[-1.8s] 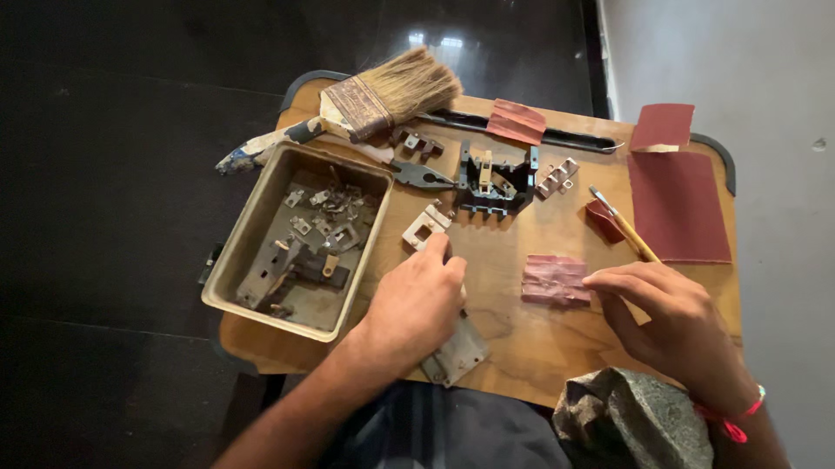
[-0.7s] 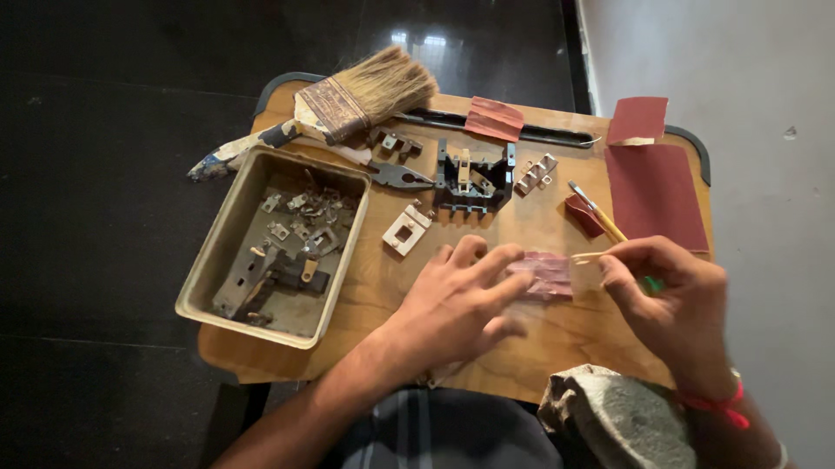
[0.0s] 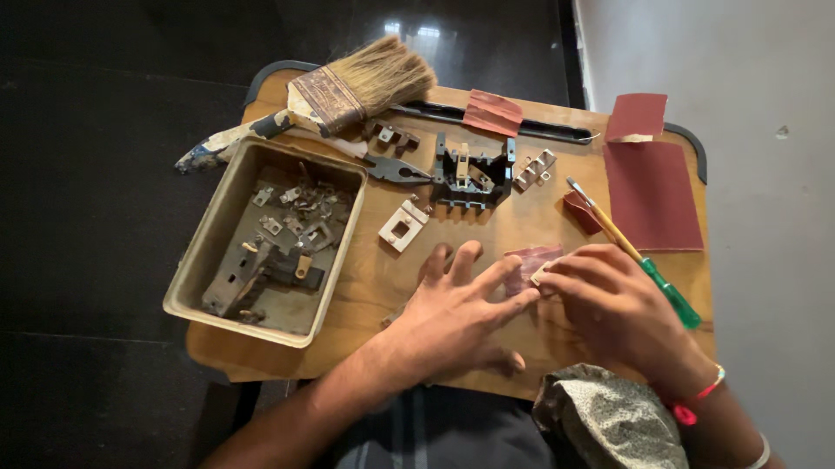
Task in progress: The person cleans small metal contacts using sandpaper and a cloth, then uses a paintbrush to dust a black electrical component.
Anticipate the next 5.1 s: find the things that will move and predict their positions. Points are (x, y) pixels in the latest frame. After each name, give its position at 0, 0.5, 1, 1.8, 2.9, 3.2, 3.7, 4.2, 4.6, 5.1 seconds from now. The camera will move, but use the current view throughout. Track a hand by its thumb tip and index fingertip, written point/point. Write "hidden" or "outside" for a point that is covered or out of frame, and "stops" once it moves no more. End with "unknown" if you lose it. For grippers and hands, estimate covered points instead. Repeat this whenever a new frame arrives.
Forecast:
small slotted metal contact: (541, 274) (536, 269) (517, 271) (552, 253) (511, 278) (507, 280) (518, 264) (527, 260) (521, 276) (535, 276)
left hand: (515, 375)/(532, 291) (509, 382)/(518, 291) (504, 395)/(516, 296) (504, 409)/(520, 293) (498, 403)/(517, 307) (495, 408)/(512, 309) (500, 408)/(518, 307) (500, 407)/(527, 300) (500, 403)/(521, 303) (503, 398)/(526, 298)
right hand: (568, 301)/(546, 278) (546, 329)/(535, 269) (530, 333)/(516, 276) (562, 307)/(554, 256) (533, 320)/(512, 285) (525, 317)/(506, 285) (530, 311)/(515, 266) (537, 303)/(523, 262) (534, 326)/(515, 285) (552, 322)/(533, 287)

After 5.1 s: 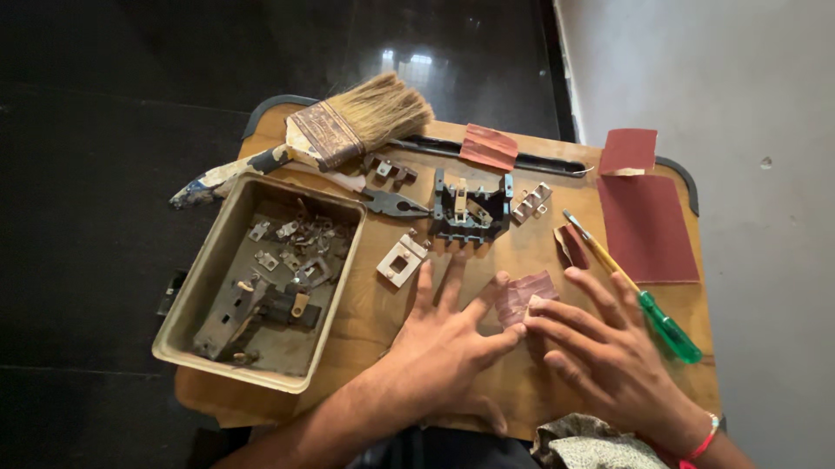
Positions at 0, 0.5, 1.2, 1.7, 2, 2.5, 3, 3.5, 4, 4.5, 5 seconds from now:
small slotted metal contact: (532, 306) (535, 309) (537, 304) (542, 305) (541, 309) (537, 319) (534, 319) (528, 324) (520, 316) (518, 311) (530, 294)
small worn sandpaper piece: (526, 298) (527, 302) (516, 316) (520, 320) (517, 322) (528, 313) (533, 313) (532, 309) (529, 303) (529, 300) (518, 305)
left hand: (501, 432)/(523, 328) (498, 432)/(521, 331) (493, 430)/(501, 353) (493, 429)/(502, 354) (496, 426)/(505, 353) (491, 337)/(512, 312) (492, 332)/(499, 327) (494, 352)/(498, 330) (487, 333)/(514, 295) (481, 340)/(510, 293) (483, 333)/(510, 292)
right hand: (550, 354)/(530, 317) (554, 355)/(534, 324) (551, 349)/(534, 315) (555, 346)/(540, 312) (556, 345)/(542, 322) (556, 341)/(548, 318) (550, 360)/(532, 323) (552, 355)/(530, 326) (535, 363)/(520, 326) (529, 358)/(518, 321) (551, 328)/(535, 299)

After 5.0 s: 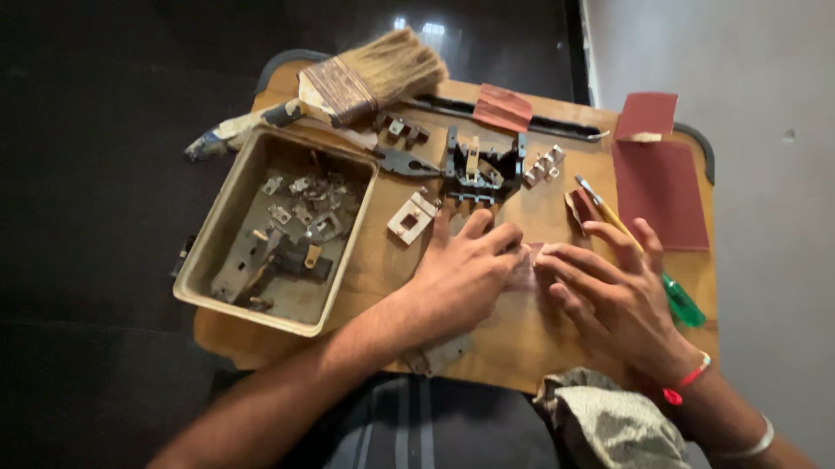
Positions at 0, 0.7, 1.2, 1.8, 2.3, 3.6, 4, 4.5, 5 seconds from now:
small slotted metal contact: (539, 254) (536, 259) (529, 269) (531, 265) (525, 273) (531, 262) (524, 278) (527, 258) (526, 262)
right hand: (558, 288)/(544, 260) (541, 306)/(536, 274) (544, 306)/(535, 278) (539, 336)/(528, 274) (535, 337)/(525, 284) (551, 313)/(531, 271) (545, 326)/(523, 287) (541, 316)/(528, 265) (542, 321)/(529, 276)

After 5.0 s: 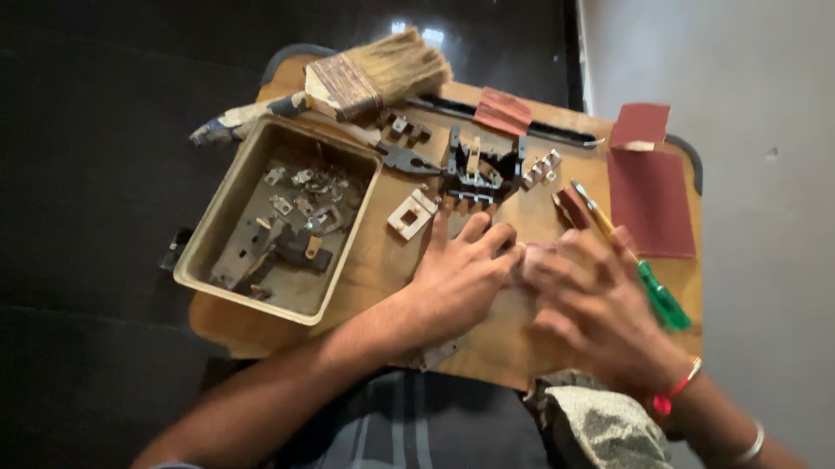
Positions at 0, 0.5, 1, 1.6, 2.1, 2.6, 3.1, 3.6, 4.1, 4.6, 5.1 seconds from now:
small slotted metal contact: (527, 261) (524, 267) (544, 250) (534, 262) (543, 253) (545, 251) (545, 248) (535, 254) (521, 278) (518, 285) (534, 272)
right hand: (542, 318)/(530, 274) (544, 308)/(525, 275) (559, 293)/(545, 262) (560, 298)/(540, 274) (569, 304)/(548, 281) (563, 296)/(547, 262) (562, 288)/(549, 257) (551, 305)/(539, 277) (529, 321)/(516, 283) (529, 331)/(511, 291) (556, 310)/(534, 278)

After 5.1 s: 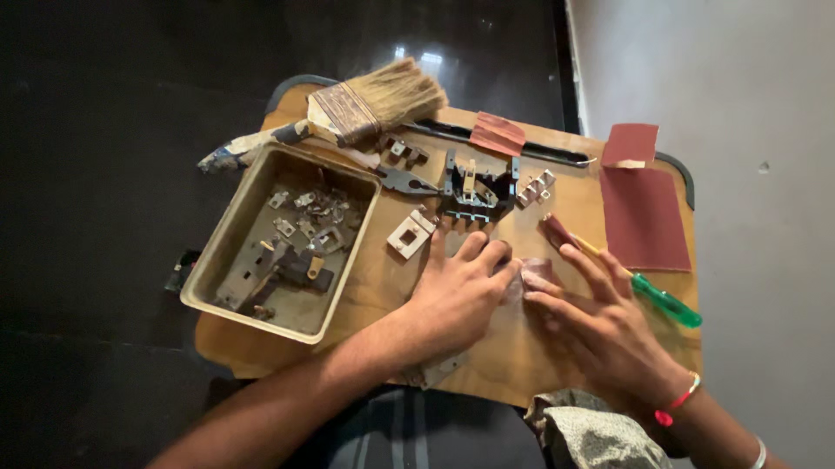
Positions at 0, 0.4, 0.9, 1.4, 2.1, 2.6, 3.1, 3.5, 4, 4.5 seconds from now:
small slotted metal contact: (528, 284) (528, 285) (528, 274) (538, 270) (546, 266) (548, 269) (579, 275) (576, 281) (545, 281) (542, 283)
right hand: (551, 321)/(529, 290) (546, 317)/(523, 289) (557, 310)/(532, 282) (558, 297)/(542, 273) (563, 304)/(547, 275) (566, 305)/(547, 280) (578, 291)/(585, 279) (604, 269)/(613, 270) (572, 268)/(589, 264) (543, 293)/(552, 277)

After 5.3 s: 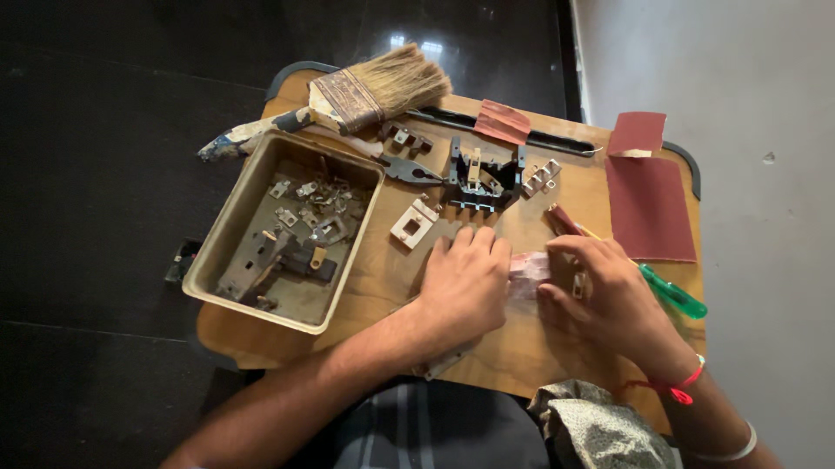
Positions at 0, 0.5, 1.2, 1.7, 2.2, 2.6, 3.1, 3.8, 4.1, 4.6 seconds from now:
small slotted metal contact: (578, 284) (578, 284) (578, 284) (578, 284) (578, 284) (578, 284) (578, 284) (646, 262) (634, 270) hidden
small worn sandpaper piece: (527, 271) (528, 273) (556, 219) (561, 208) (564, 210) (552, 247) (519, 265) stops
left hand: (494, 286)/(493, 262) (508, 289)/(500, 257) (531, 232)/(530, 224) (548, 224)/(541, 220) (549, 231)/(539, 233) (534, 261)/(528, 255) (489, 262)/(490, 245) (491, 266)/(492, 249) (496, 272)/(492, 252) (503, 282)/(498, 265)
right hand: (546, 289)/(555, 244) (541, 293)/(540, 247) (602, 254)/(641, 171) (626, 254)/(744, 178) (605, 249)/(664, 190) (614, 275)/(668, 167) (587, 312)/(587, 254) (679, 276)/(637, 253) (664, 272)/(620, 269) (535, 290)/(539, 263)

